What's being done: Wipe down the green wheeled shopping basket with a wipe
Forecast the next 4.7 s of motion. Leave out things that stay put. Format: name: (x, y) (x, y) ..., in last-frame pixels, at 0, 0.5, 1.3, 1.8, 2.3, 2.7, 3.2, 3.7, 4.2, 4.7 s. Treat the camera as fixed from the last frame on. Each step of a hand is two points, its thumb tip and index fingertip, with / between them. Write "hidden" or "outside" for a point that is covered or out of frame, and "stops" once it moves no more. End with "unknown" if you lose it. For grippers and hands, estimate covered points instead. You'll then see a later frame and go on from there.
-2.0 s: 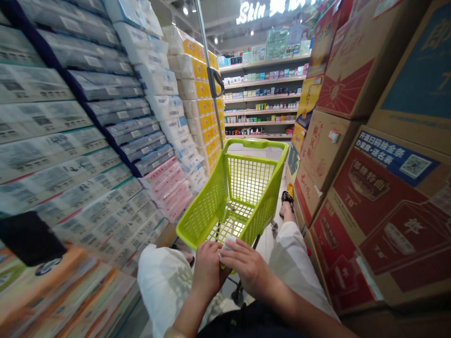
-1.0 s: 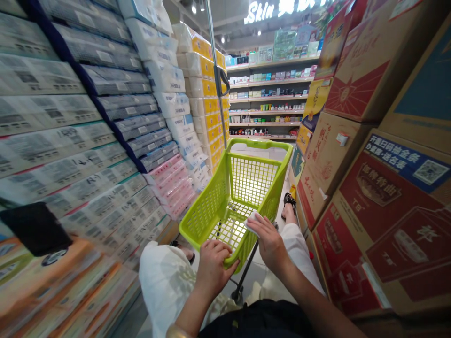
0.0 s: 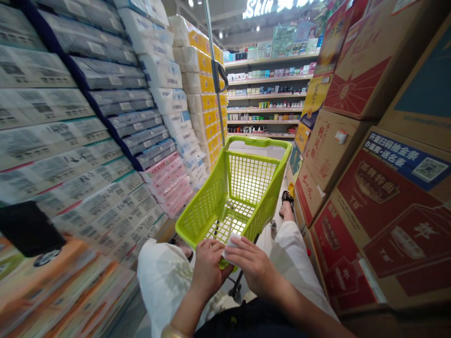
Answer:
white wipe: (231, 244) (237, 238) (233, 246) (242, 230) (244, 229) (245, 225) (236, 231) (238, 226) (252, 216) (243, 222)
left hand: (234, 256)/(232, 257) (235, 257)/(230, 260) (234, 257)/(231, 260) (233, 257)/(230, 261) (233, 258)/(229, 262) (229, 266)/(221, 270) (221, 271)/(213, 264) (234, 252)/(231, 249) stops
right hand: (244, 252)/(228, 249) (247, 249)/(231, 246) (245, 253)/(228, 252) (249, 245)/(234, 242) (248, 247)/(232, 243) (248, 244)/(232, 239) (246, 242)/(229, 236) (249, 239)/(232, 233) (254, 233)/(238, 224) (250, 239)/(233, 229)

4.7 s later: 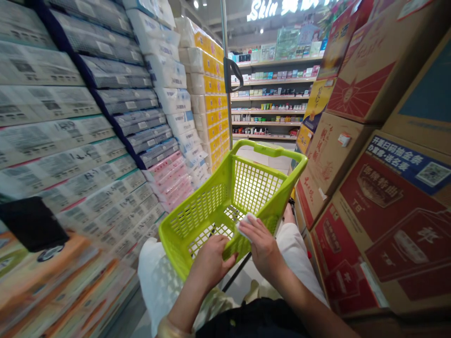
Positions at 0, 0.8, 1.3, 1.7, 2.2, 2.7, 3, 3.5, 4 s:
white wipe: (245, 223) (248, 222) (234, 231) (234, 229) (233, 231) (241, 224) (232, 231) (228, 235) (242, 222)
right hand: (251, 239)/(235, 229) (252, 240)/(237, 229) (245, 245)/(229, 236) (245, 243)/(230, 234) (246, 244)/(229, 236) (251, 238)/(234, 229) (244, 244)/(227, 237) (242, 245)/(225, 238) (251, 236)/(234, 226)

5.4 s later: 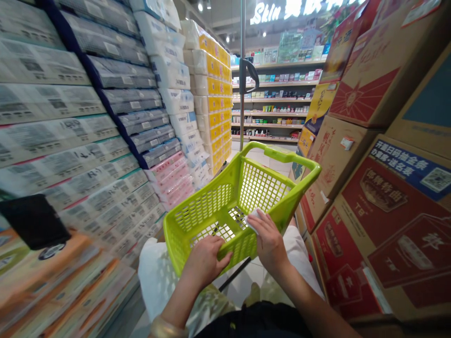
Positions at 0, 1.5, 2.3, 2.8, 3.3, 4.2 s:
left hand: (229, 252)/(227, 251) (254, 235)/(250, 225) (250, 235)/(245, 229) (246, 236)/(243, 230) stops
right hand: (256, 234)/(241, 224) (269, 225)/(254, 213) (263, 229)/(247, 219) (262, 229)/(246, 219) (264, 229)/(248, 220) (268, 228)/(253, 218)

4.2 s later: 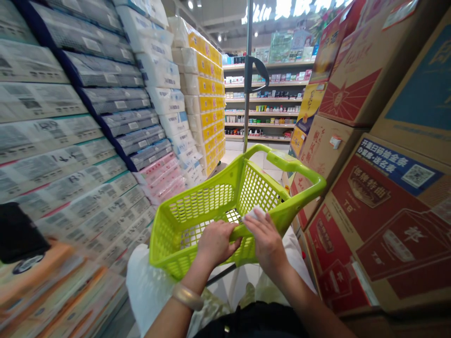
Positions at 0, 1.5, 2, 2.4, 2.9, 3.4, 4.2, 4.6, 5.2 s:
white wipe: (253, 215) (277, 201) (278, 199) (275, 205) (275, 207) (266, 211) (305, 207) (303, 220) (294, 220)
left hand: (239, 239)/(236, 233) (238, 225)/(235, 209) (274, 215)/(267, 210) (270, 215)/(265, 215) (262, 210)/(258, 217) (242, 213)/(241, 224) (238, 220)/(235, 234) (236, 223)/(234, 237) (234, 215)/(227, 232)
right hand: (261, 229)/(245, 220) (281, 213)/(267, 205) (282, 208)/(267, 202) (281, 215)/(266, 209) (286, 220)/(269, 212) (278, 224)/(258, 217) (310, 219)/(299, 211) (304, 223)/(292, 216) (291, 219)/(285, 219)

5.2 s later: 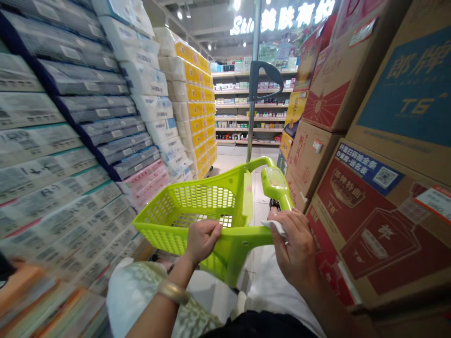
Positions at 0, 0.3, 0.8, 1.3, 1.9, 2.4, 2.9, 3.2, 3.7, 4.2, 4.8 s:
green wheeled shopping basket: (220, 220) (224, 217) (230, 209) (229, 205) (226, 206) (220, 204) stops
white wipe: (276, 226) (274, 229) (248, 238) (254, 229) (278, 209) (255, 207) (223, 210) (238, 194) (245, 192) (262, 202) (250, 211)
left hand: (220, 224)/(213, 242) (220, 221)/(215, 236) (211, 210)/(212, 222) (236, 231)/(245, 221) (239, 242)/(229, 229) (236, 241)/(220, 238) (233, 237)/(216, 239) (233, 238)/(217, 240) (231, 240)/(215, 239) stops
right hand: (274, 226)/(268, 226) (273, 229)/(268, 230) (263, 245)/(243, 239) (264, 248)/(247, 238) (280, 228)/(269, 216) (259, 220)/(245, 211) (226, 205)/(221, 211) (235, 194)/(235, 203) (244, 189)/(241, 197) (262, 211)/(250, 202) (258, 224)/(244, 213)

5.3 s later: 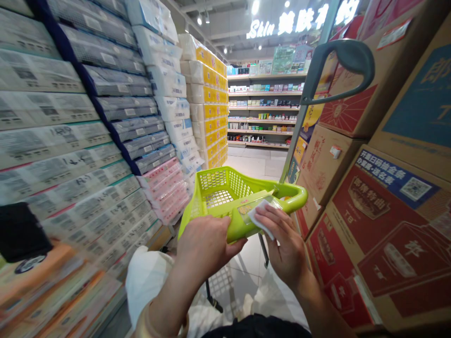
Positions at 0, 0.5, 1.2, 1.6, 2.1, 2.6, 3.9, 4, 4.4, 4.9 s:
green wheeled shopping basket: (232, 201) (232, 201) (232, 201) (231, 201) (232, 201) (230, 201) (229, 202) (229, 202) (223, 203) (216, 201)
white wipe: (259, 215) (262, 211) (246, 214) (246, 207) (252, 195) (274, 198) (268, 208) (275, 203) (281, 201) (258, 210)
left hand: (241, 237)/(225, 236) (240, 237)/(226, 233) (241, 237)/(226, 234) (241, 236)/(227, 235) (242, 237)/(226, 237) (238, 237)/(223, 237) (227, 239)/(211, 240) (227, 240)/(209, 241) (214, 239)/(197, 240) (238, 195)/(237, 190)
right hand: (271, 225)/(258, 213) (265, 228)/(249, 216) (256, 223)/(237, 214) (253, 215)/(236, 210) (251, 198)/(245, 203) (279, 203)/(269, 196) (267, 210)/(258, 201) (272, 205)/(262, 198) (276, 200)/(267, 198) (259, 203)/(251, 199)

